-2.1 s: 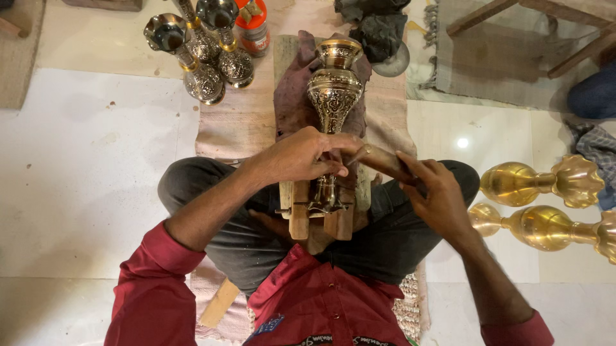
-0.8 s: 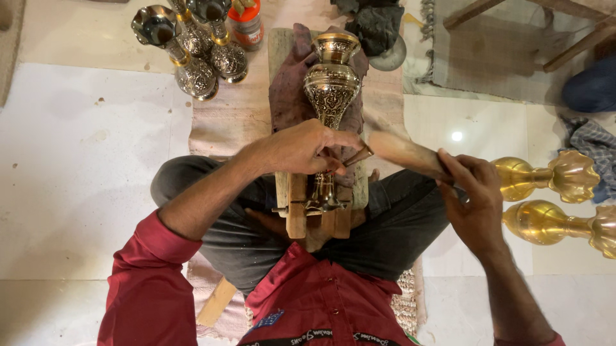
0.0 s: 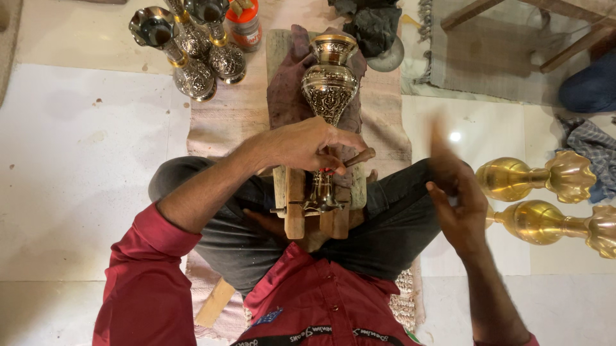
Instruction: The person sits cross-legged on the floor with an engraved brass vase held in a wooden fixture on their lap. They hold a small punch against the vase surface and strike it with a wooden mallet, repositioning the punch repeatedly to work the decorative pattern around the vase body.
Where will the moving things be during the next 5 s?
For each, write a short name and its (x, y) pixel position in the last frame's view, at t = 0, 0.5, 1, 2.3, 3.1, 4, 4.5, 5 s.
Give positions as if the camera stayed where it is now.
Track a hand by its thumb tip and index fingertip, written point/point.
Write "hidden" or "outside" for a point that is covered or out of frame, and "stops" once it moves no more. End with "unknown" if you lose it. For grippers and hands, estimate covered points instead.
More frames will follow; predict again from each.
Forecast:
wooden mallet stick: (443, 159) (393, 173) (369, 186) (414, 177) (438, 184) (407, 182) (370, 185) (413, 172)
small engraving punch: (355, 160) (357, 151) (359, 155) (364, 160) (365, 161) (366, 161) (362, 149) (363, 149)
left hand: (342, 175)/(367, 152) (351, 166)/(374, 135) (348, 170)/(373, 144) (350, 172)/(377, 150) (349, 175)/(380, 158) (350, 172)/(377, 157) (348, 163)/(372, 137) (351, 163)/(376, 138)
right hand: (429, 185)/(443, 159) (400, 201)/(406, 168) (390, 213)/(385, 183) (415, 202)/(431, 177) (416, 207)/(440, 181) (404, 211)/(421, 184) (379, 215)/(384, 183) (402, 200)/(417, 171)

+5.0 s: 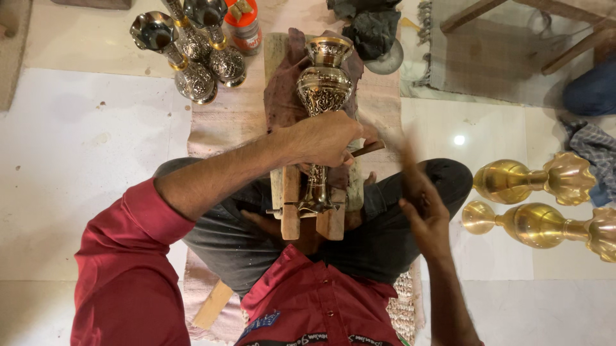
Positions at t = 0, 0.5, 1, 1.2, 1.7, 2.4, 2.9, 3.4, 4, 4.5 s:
wooden mallet stick: (413, 175) (409, 176) (431, 174) (427, 177) (437, 177) (407, 186) (389, 185) (389, 159) (384, 124) (403, 120)
small engraving punch: (362, 151) (362, 153) (364, 156) (364, 157) (365, 159) (366, 160) (348, 109) (257, 161) (283, 171) (323, 139)
left hand: (349, 166)/(375, 140) (348, 169)/(373, 145) (349, 169)/(377, 146) (353, 171)/(383, 145) (350, 170)/(379, 149) (351, 172)/(380, 153) (360, 125)/(374, 96) (266, 168)/(257, 154) (295, 182)/(285, 160) (328, 151)/(328, 131)
right hand: (402, 203)/(417, 174) (404, 204)/(421, 176) (410, 203)/(433, 176) (409, 205)/(432, 179) (410, 207)/(435, 181) (402, 212)/(418, 186) (378, 214)/(394, 188) (375, 189)/(385, 170) (359, 150)/(367, 151) (384, 166)/(392, 142)

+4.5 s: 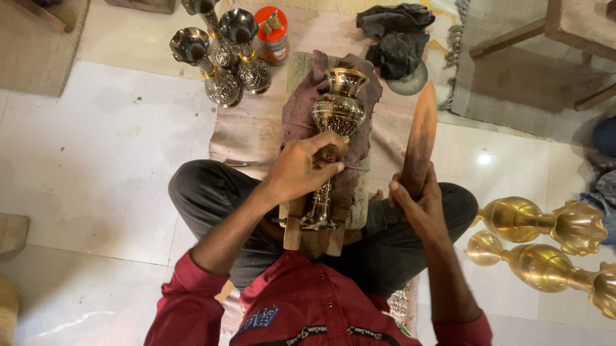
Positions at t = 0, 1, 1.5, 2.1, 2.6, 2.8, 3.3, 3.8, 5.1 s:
wooden mallet stick: (420, 142) (411, 123) (397, 135) (399, 132) (413, 121) (402, 129) (399, 130) (398, 126) (402, 101)
small engraving punch: (337, 154) (347, 148) (348, 147) (349, 147) (349, 147) (347, 147) stops
left hand: (340, 166)/(342, 146) (349, 164)/(361, 133) (349, 163)/(357, 135) (353, 164)/(357, 140) (351, 165)/(359, 139) (353, 165)/(359, 133) (350, 165)/(358, 133) (346, 165)/(356, 140) (345, 163)/(359, 138)
right hand: (394, 185)/(406, 162) (398, 162)/(403, 157) (403, 163)/(411, 152) (406, 162)/(416, 151) (404, 159)/(412, 153) (406, 162)/(417, 151) (408, 160)/(419, 151) (410, 156)/(420, 143) (406, 147)/(416, 123)

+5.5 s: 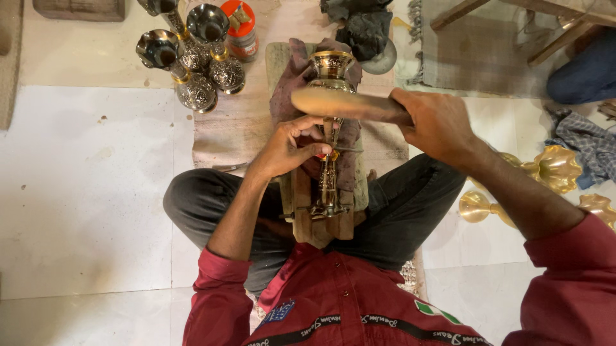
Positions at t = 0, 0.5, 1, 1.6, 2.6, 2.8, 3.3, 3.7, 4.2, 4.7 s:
wooden mallet stick: (354, 106) (346, 105) (346, 105) (342, 81) (379, 29) (361, 25) (331, 26) (353, 44) (356, 134) (354, 134)
small engraving punch: (328, 135) (326, 135) (324, 134) (321, 135) (283, 162) (289, 171) (281, 165) (316, 165) (331, 167) (334, 167)
left hand: (335, 147)/(342, 120) (338, 147)/(344, 124) (338, 148)/(345, 120) (335, 148)/(338, 124) (293, 164)/(271, 148) (302, 174)/(282, 162) (296, 166)/(274, 154) (324, 172)/(319, 148) (324, 177)/(341, 158) (328, 176)/(343, 156)
right hand: (397, 120)/(396, 105) (397, 121)/(390, 100) (401, 117)/(391, 95) (384, 108)/(388, 90) (339, 50)/(347, 20) (324, 40)/(319, 41) (299, 43)/(310, 32) (339, 71)/(352, 64) (395, 149)/(400, 136) (390, 151)/(388, 135)

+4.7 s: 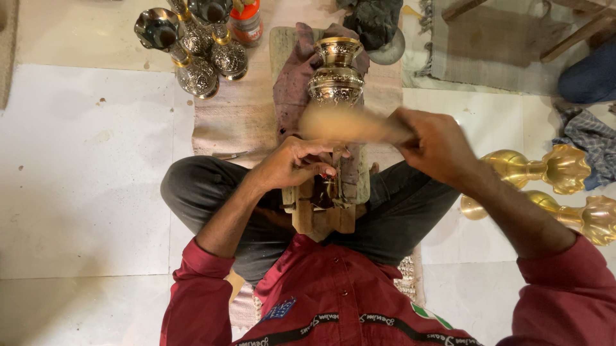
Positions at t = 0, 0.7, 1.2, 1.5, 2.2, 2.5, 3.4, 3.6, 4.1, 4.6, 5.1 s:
wooden mallet stick: (358, 126) (364, 134) (352, 120) (346, 109) (368, 69) (341, 119) (357, 127) (356, 130) (365, 74) (355, 65) (348, 100)
small engraving punch: (336, 159) (332, 152) (332, 151) (332, 151) (334, 150) (333, 150) (315, 138) (327, 141) (330, 138) (329, 138) (315, 133)
left hand: (330, 168)/(346, 148) (333, 167)/(337, 141) (333, 168)/(333, 135) (335, 168)/(331, 137) (335, 167)/(337, 137) (334, 168)/(336, 138) (321, 154)/(318, 123) (331, 158)/(332, 129) (333, 155)/(337, 124) (331, 155)/(333, 125) (322, 146)/(318, 118)
right hand: (394, 144)/(393, 128) (392, 153)/(405, 141) (386, 141)/(391, 124) (384, 129)/(387, 115) (372, 126)/(377, 117) (379, 137)/(372, 117) (371, 156)/(380, 121) (377, 154)/(390, 139) (369, 122)/(375, 113) (363, 111)/(361, 91) (383, 125)/(385, 104)

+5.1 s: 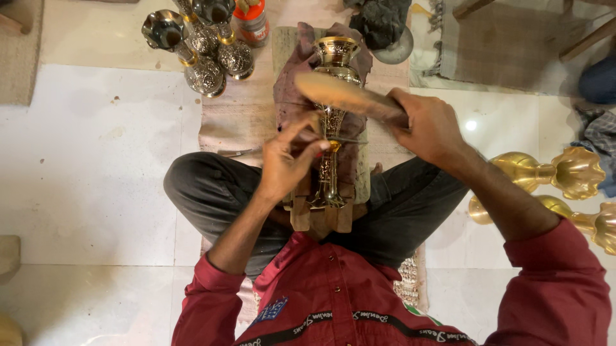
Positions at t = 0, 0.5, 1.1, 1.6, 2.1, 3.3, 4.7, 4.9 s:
wooden mallet stick: (353, 99) (356, 80) (347, 114) (332, 87) (339, 84) (346, 74) (340, 111) (341, 116)
small engraving punch: (319, 132) (309, 138) (324, 144) stops
left hand: (326, 145)/(322, 118) (320, 152)/(309, 121) (330, 158)/(320, 131) (330, 158)/(321, 128) (333, 157)/(324, 128) (333, 158)/(327, 129) (333, 160)/(328, 132) (334, 159)/(330, 136)
right hand: (389, 125)/(391, 104) (361, 116)/(373, 106) (384, 114)/(391, 106) (358, 119)/(353, 91) (363, 120)/(362, 102) (365, 118)/(366, 111) (385, 120)/(383, 106) (388, 124)/(378, 107)

